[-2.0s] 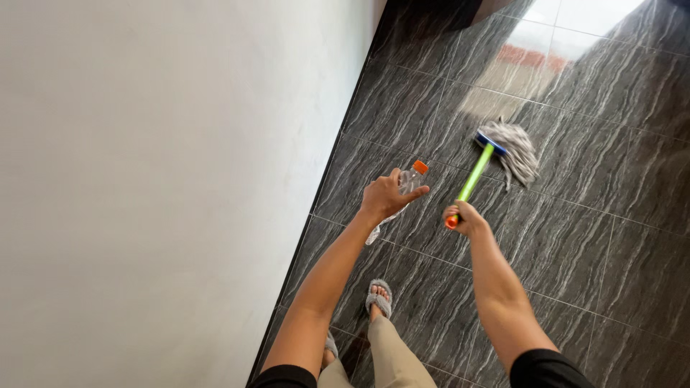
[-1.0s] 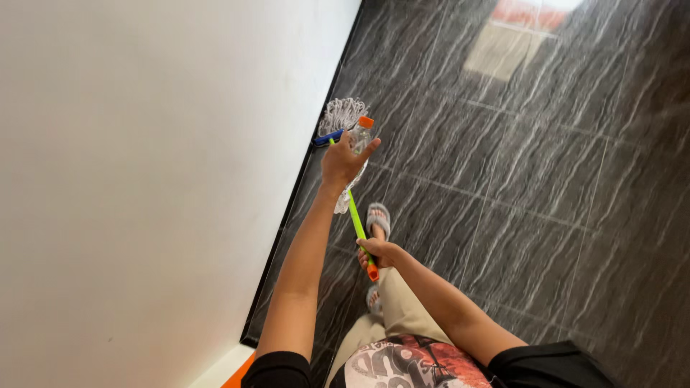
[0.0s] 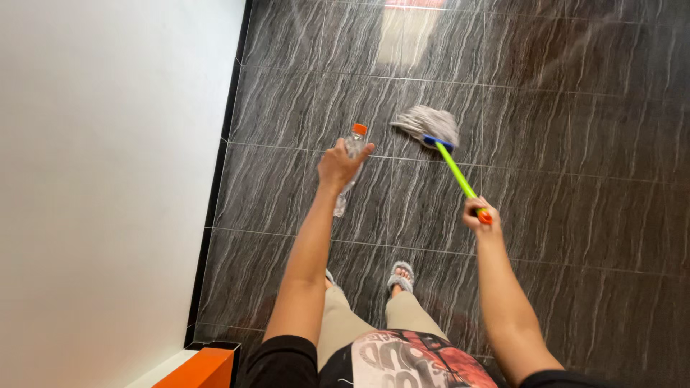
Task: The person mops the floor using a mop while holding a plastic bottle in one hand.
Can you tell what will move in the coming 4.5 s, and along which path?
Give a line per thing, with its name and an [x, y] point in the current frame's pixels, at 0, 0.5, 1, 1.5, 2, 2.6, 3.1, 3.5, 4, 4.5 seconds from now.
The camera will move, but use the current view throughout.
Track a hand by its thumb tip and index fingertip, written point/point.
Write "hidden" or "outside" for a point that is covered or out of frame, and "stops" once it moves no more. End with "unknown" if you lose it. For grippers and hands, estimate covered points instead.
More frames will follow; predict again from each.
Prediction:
string mop with green handle: [446, 156] [499, 155] [373, 132] [329, 155] [496, 172] [553, 166] [387, 139] [435, 128] [621, 119] [615, 130]
clear plastic bottle with orange cap: [349, 168] [373, 175] [338, 163] [347, 175] [439, 176] [423, 187] [403, 173] [420, 157] [498, 136] [487, 145]
left hand: [372, 149]/[348, 158] [399, 158]/[371, 160] [361, 144]/[336, 151] [370, 155]/[339, 156] [468, 157]/[435, 161] [450, 170]/[419, 171] [431, 155]/[402, 156] [451, 139]/[417, 141] [533, 118]/[496, 119] [520, 128]/[483, 132]
right hand: [478, 189]/[479, 194] [475, 189]/[481, 189] [367, 205]/[368, 215] [374, 198]/[372, 205] [550, 229]/[544, 232] [510, 196]/[516, 204] [416, 200]/[413, 207] [458, 158]/[461, 164] [633, 162]/[626, 168] [557, 173]/[561, 181]

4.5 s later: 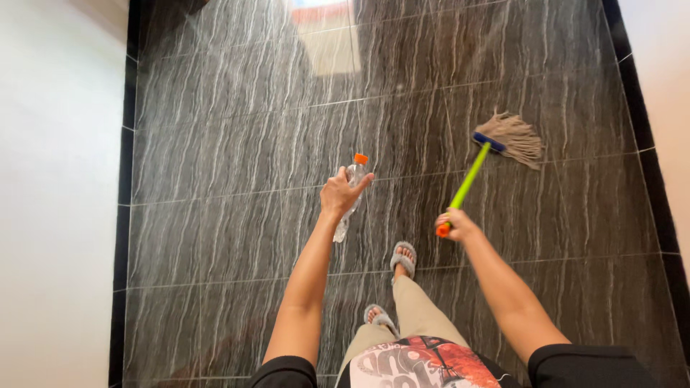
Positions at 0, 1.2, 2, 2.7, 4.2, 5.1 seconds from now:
string mop with green handle: [482, 156] [475, 157] [441, 136] [576, 139] [576, 90] [596, 130]
clear plastic bottle with orange cap: [349, 196] [361, 188] [395, 165] [461, 139] [533, 148] [455, 163]
left hand: [372, 177]/[347, 182] [385, 170]/[359, 171] [420, 145]/[391, 150] [495, 127]/[462, 124] [569, 133]/[531, 134] [486, 144]/[452, 147]
right hand: [443, 202]/[445, 211] [483, 180]/[487, 188] [429, 198]/[433, 209] [559, 153]/[559, 156] [526, 176]/[523, 187] [585, 152]/[581, 153]

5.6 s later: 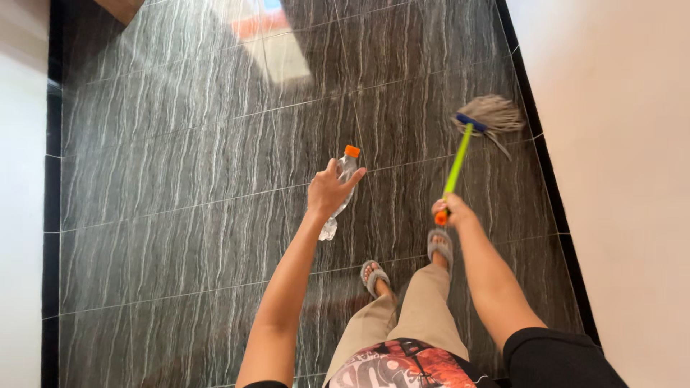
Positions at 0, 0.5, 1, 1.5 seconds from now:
string mop with green handle: [466, 140] [322, 193] [435, 143] [499, 212]
clear plastic bottle with orange cap: [340, 191] [305, 190] [317, 215] [372, 178]
left hand: [363, 173]/[340, 177] [321, 167]/[301, 175] [338, 197]/[318, 200] [404, 181]/[381, 171]
right hand: [440, 186]/[441, 196] [327, 218]/[330, 230] [446, 174]/[441, 178] [519, 253]/[517, 257]

